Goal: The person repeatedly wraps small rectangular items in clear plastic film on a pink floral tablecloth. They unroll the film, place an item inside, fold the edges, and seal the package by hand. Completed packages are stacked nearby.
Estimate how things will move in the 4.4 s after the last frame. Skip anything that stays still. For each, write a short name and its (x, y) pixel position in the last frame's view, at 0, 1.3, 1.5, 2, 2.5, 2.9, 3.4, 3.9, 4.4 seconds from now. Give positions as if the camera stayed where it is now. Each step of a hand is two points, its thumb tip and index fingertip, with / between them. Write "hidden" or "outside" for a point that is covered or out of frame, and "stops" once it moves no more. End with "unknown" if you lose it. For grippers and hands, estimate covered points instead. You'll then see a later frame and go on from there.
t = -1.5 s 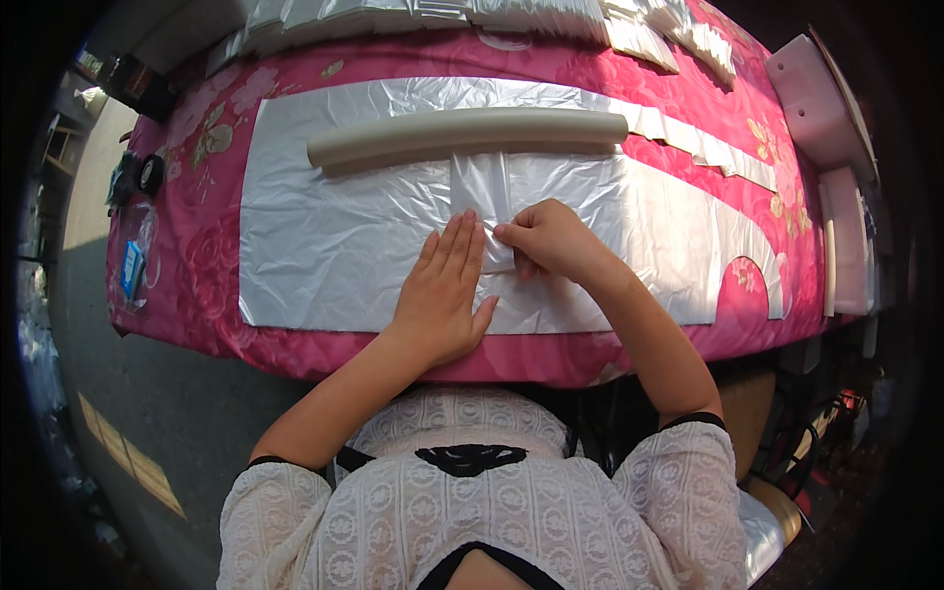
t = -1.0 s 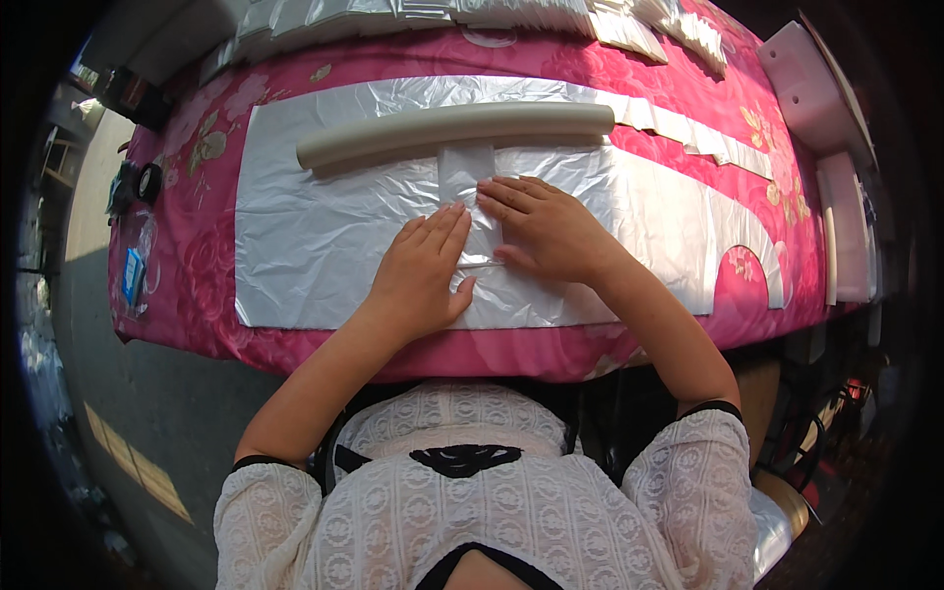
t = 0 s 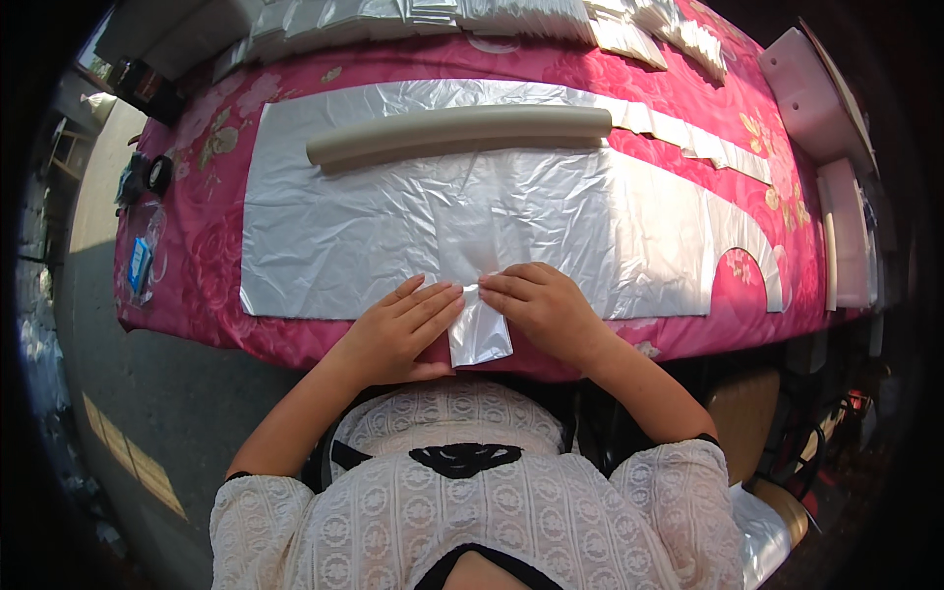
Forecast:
white roller tube: (459, 125) (459, 125) (459, 125) (459, 125) (459, 125) (459, 125) (459, 125) (459, 125) (474, 178)
folded translucent plastic sheet: (475, 302) (493, 259) (496, 260) (491, 264) (452, 249) (535, 150) (614, 63) (639, 47) hidden
left hand: (449, 362)/(465, 307) (504, 291)/(479, 210) (524, 290)/(477, 205) (514, 287)/(466, 201) (367, 370)/(383, 357) (350, 384)/(353, 373) (399, 338)/(396, 275) (405, 323)/(387, 248) (423, 330)/(411, 255)
right hand: (505, 311)/(488, 291) (490, 242)/(509, 265) (492, 240)/(508, 261) (507, 267)/(521, 263) (399, 276)/(397, 210) (329, 404)/(315, 361) (628, 74)/(627, 68) (631, 57)/(638, 47) (545, 242)/(517, 178)

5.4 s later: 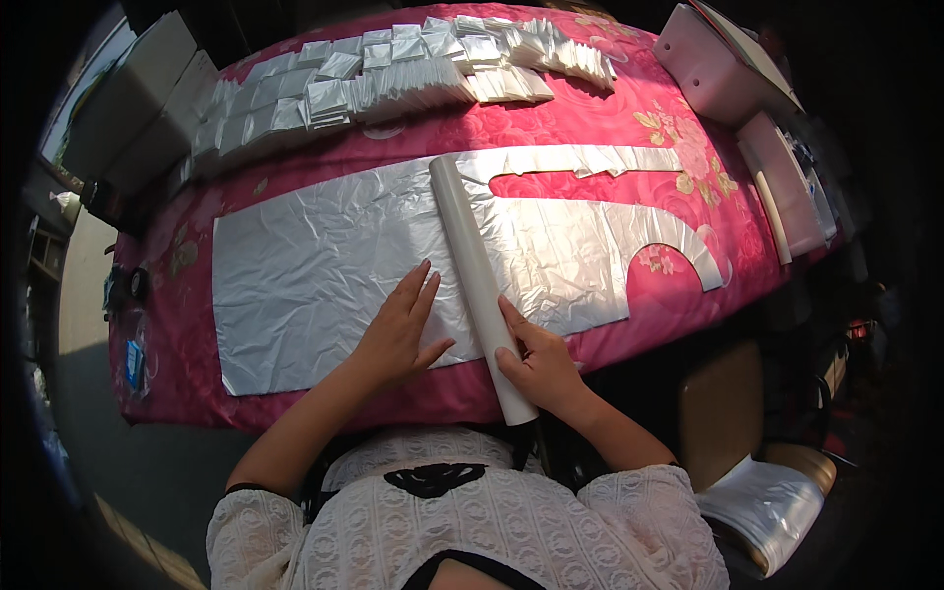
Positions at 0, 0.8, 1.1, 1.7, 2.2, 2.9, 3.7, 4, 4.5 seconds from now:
thin translucent plastic apron sheet: (413, 254) (419, 266) (431, 265) (381, 292) (364, 291) (370, 286) (378, 274) (363, 263) (355, 270)
left hand: (444, 340)/(435, 274) (491, 339)/(470, 267) (504, 334)/(488, 265) (292, 327)/(298, 329) (241, 328)/(242, 323) (471, 294)/(467, 248) (475, 300)/(466, 250) (475, 301)/(462, 249) (483, 299)/(472, 247)
right hand: (501, 351)/(508, 294) (694, 255)/(696, 246) (632, 255)/(641, 252) (490, 388)/(510, 346) (511, 396)/(533, 393) (510, 398)/(528, 397) (617, 127)/(595, 115) (536, 52)/(495, 45) (199, 352)/(209, 310)

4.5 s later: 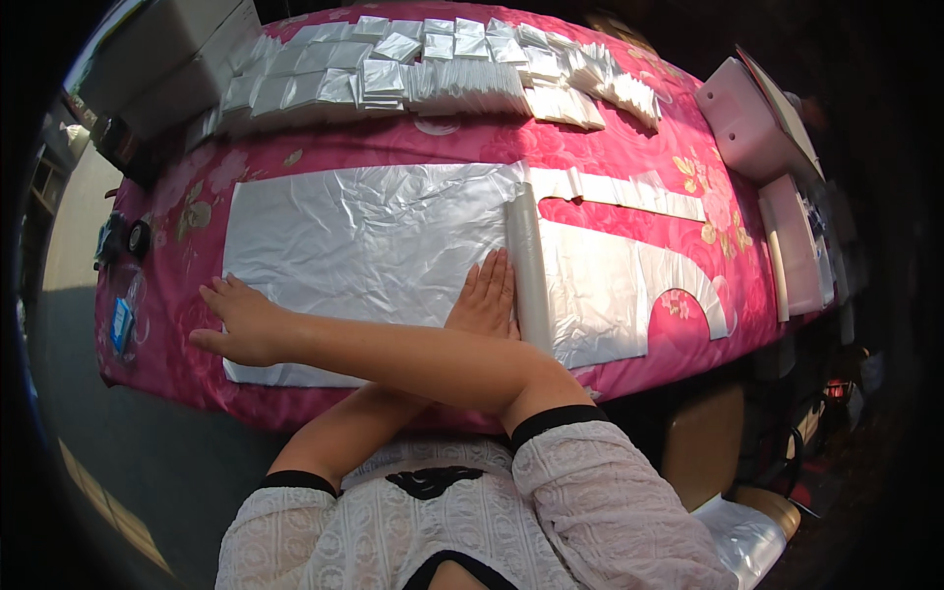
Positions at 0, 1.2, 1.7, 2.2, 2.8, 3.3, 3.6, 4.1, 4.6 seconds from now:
white roller tube: (531, 302) (419, 313) (308, 321) (241, 327) (299, 307) (340, 320) (350, 368) (346, 378) (349, 393)
thin translucent plastic apron sheet: (376, 265) (421, 275) (311, 278) (244, 214) (309, 219) (358, 257) (373, 318) (369, 333) (382, 326)
left hand: (509, 317)/(506, 264) (306, 265)/(332, 261) (272, 432)/(275, 409) (285, 430)/(246, 396) (335, 440)/(334, 412) (323, 386)/(345, 380) (311, 437)/(355, 444) (313, 457)/(351, 460) (313, 473)/(342, 468)
right hand: (205, 335)/(218, 288) (367, 419)/(341, 381) (324, 334)/(295, 294) (217, 290)/(208, 245) (265, 247)/(281, 231) (312, 286)/(335, 277) (407, 199)/(408, 198) (387, 248)/(393, 253) (425, 228)/(431, 239)

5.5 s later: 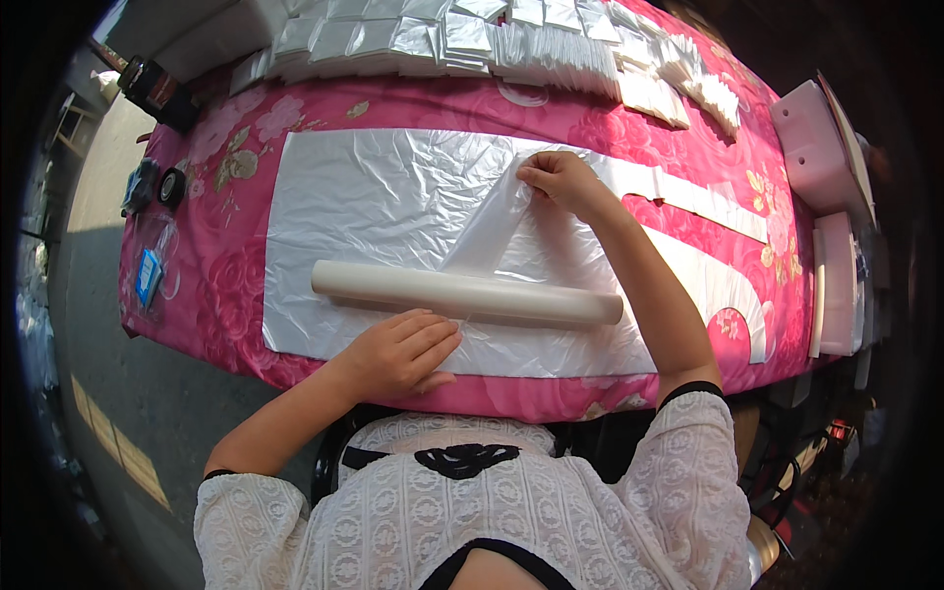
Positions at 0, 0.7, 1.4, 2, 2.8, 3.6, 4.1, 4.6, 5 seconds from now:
white roller tube: (466, 294) (505, 270) (481, 269) (478, 182) stops
thin translucent plastic apron sheet: (479, 251) (469, 219) (456, 301) (458, 304) (464, 247) (462, 248) (461, 322) (457, 275) (475, 275)
left hand: (445, 378)/(456, 325) (481, 414)/(470, 345) (458, 394)/(479, 360) (432, 408)/(444, 396) (408, 298)/(404, 243) (447, 307)/(452, 289) (442, 373)/(452, 335) (440, 292)/(417, 243) (479, 310)/(463, 237)
right hand: (519, 172)/(523, 183) (529, 290)/(520, 250) (509, 277)/(489, 243) (495, 340)/(460, 320) (482, 278)/(487, 292) (492, 273)/(473, 247) (490, 341)/(468, 325) (482, 284)/(486, 290) (482, 278)/(490, 292)

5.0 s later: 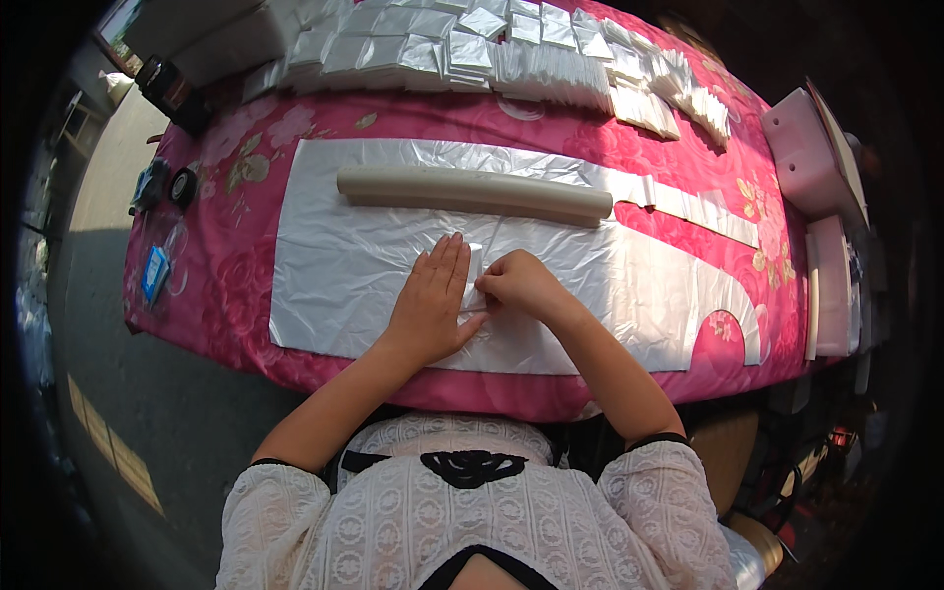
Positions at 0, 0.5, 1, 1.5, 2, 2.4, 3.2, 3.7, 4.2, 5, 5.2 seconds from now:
white roller tube: (476, 190) (476, 190) (476, 190) (476, 190) (476, 190) (476, 190) (534, 269) (559, 284) (581, 295) (582, 299) (587, 303)
thin translucent plastic apron sheet: (474, 280) (476, 293) (417, 324) (405, 362) (668, 124) hidden hidden hidden hidden hidden hidden
thin translucent plastic apron sheet: (494, 239) (494, 239) (494, 239) (494, 239) (494, 239) (494, 239) (494, 239) (494, 239) (544, 261) (451, 263) (450, 262)
left hand: (477, 314)/(462, 243) (493, 332)/(457, 243) (372, 399)/(380, 393) (393, 395)/(381, 364) (416, 354)/(419, 323) (428, 350)/(438, 319) (530, 343)/(531, 279) (560, 362)/(570, 292) (595, 369)/(604, 309) (352, 277)/(352, 266) (339, 269)/(342, 260)
right hand: (480, 283)/(488, 297) (490, 312)/(503, 295) (375, 350)/(375, 287) (434, 345)/(430, 334) (671, 126)/(679, 124) (625, 146)/(630, 132) (539, 335)/(562, 296) (677, 300)/(684, 276) (718, 304)/(724, 304) (568, 412)/(579, 418) (575, 419)/(581, 420)

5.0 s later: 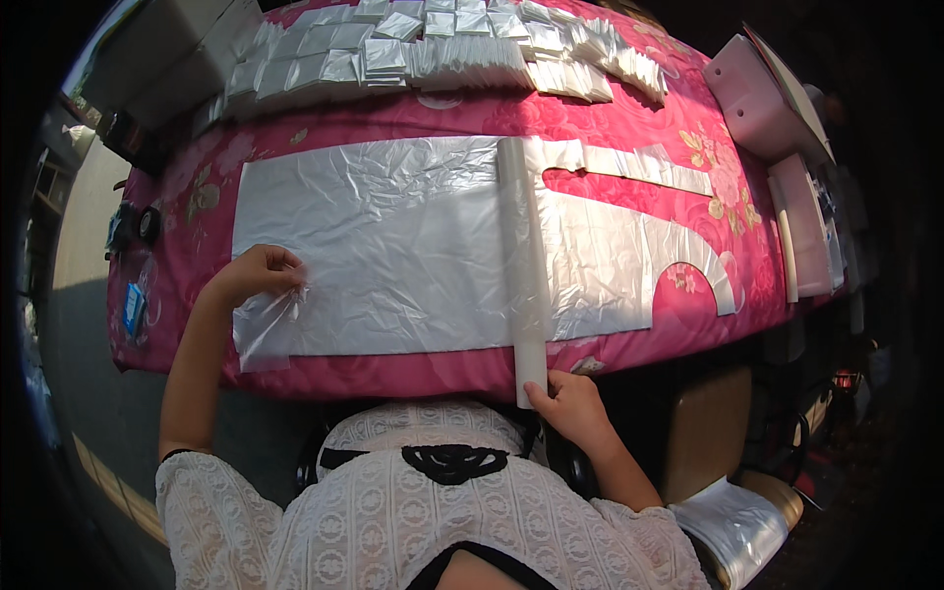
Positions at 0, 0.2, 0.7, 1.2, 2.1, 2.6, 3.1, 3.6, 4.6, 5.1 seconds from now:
white roller tube: (524, 270) (531, 273) (537, 281) (528, 282) (530, 279) (530, 279) (493, 274) (351, 282) (329, 260) (367, 309)
thin translucent plastic apron sheet: (398, 258) (398, 257) (398, 247) (398, 247) (388, 253) (355, 219) (487, 234) (332, 243) (326, 207) (381, 264)
left hand: (300, 282)/(301, 272) (289, 276)/(292, 268) (494, 277)/(501, 233) (510, 299)/(509, 244) (515, 299)/(510, 246) (518, 299)/(513, 243) (433, 322)/(405, 237) (266, 384)/(251, 342) (316, 390)/(347, 370) (331, 377)/(350, 381)
right hand: (526, 385)/(543, 391) (537, 391)/(547, 393) (541, 397)/(547, 397) (532, 234)/(549, 276) (401, 132)/(390, 117) (384, 307)/(366, 246) (463, 334)/(443, 286) (361, 285)/(335, 249) (288, 177)/(300, 170) (398, 174)/(402, 176)

